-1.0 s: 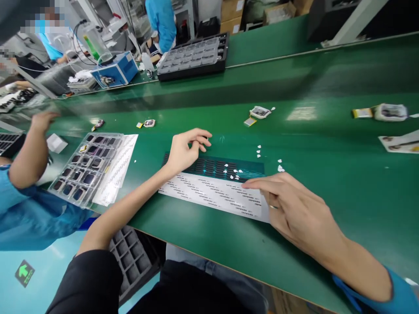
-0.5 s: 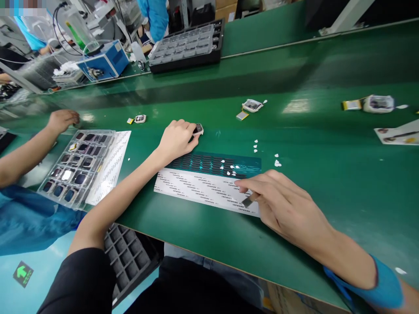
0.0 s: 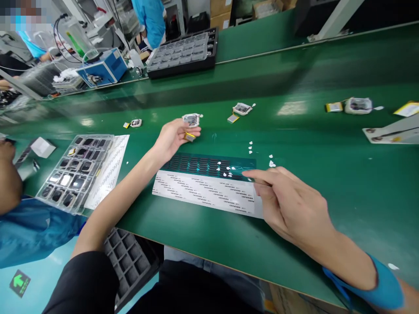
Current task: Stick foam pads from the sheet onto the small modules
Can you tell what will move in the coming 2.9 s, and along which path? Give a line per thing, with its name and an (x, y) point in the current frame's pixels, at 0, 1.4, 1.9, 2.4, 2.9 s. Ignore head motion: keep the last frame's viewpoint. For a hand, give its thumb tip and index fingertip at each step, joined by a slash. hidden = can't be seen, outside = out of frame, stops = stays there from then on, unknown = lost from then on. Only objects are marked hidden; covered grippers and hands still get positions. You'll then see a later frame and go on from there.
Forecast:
small white module with yellow-edged battery: (191, 120) (221, 188) (221, 190) (221, 196) (220, 197)
metal tweezers: hidden (238, 222) (252, 195) (263, 210) (276, 213)
left hand: (191, 122)/(192, 123) (226, 190)/(238, 181) (227, 185)/(234, 181) (233, 193)/(237, 194) (239, 194)/(240, 195)
right hand: (260, 180)/(242, 178) (244, 198)/(230, 189) (238, 188)/(232, 183) (242, 189)/(233, 190) (245, 188)/(234, 187)

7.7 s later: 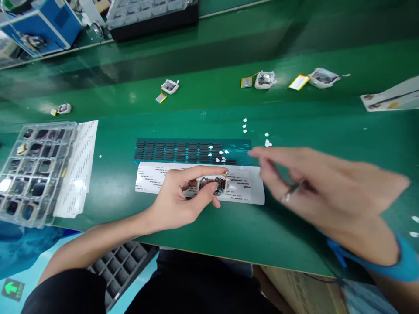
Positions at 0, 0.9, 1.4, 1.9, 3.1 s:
small white module with yellow-edged battery: (213, 185) (218, 190) (217, 192) (215, 190) (222, 196)
metal tweezers: (291, 191) (264, 215) (255, 220) (239, 223) (261, 179)
left hand: (220, 184)/(230, 176) (227, 184)/(224, 168) (226, 185)/(224, 170) (223, 187)/(215, 182) (233, 195)/(214, 191)
right hand: (275, 150)/(263, 141) (249, 177)/(235, 176) (255, 188)/(235, 175) (246, 197)/(220, 178) (227, 178)/(224, 190)

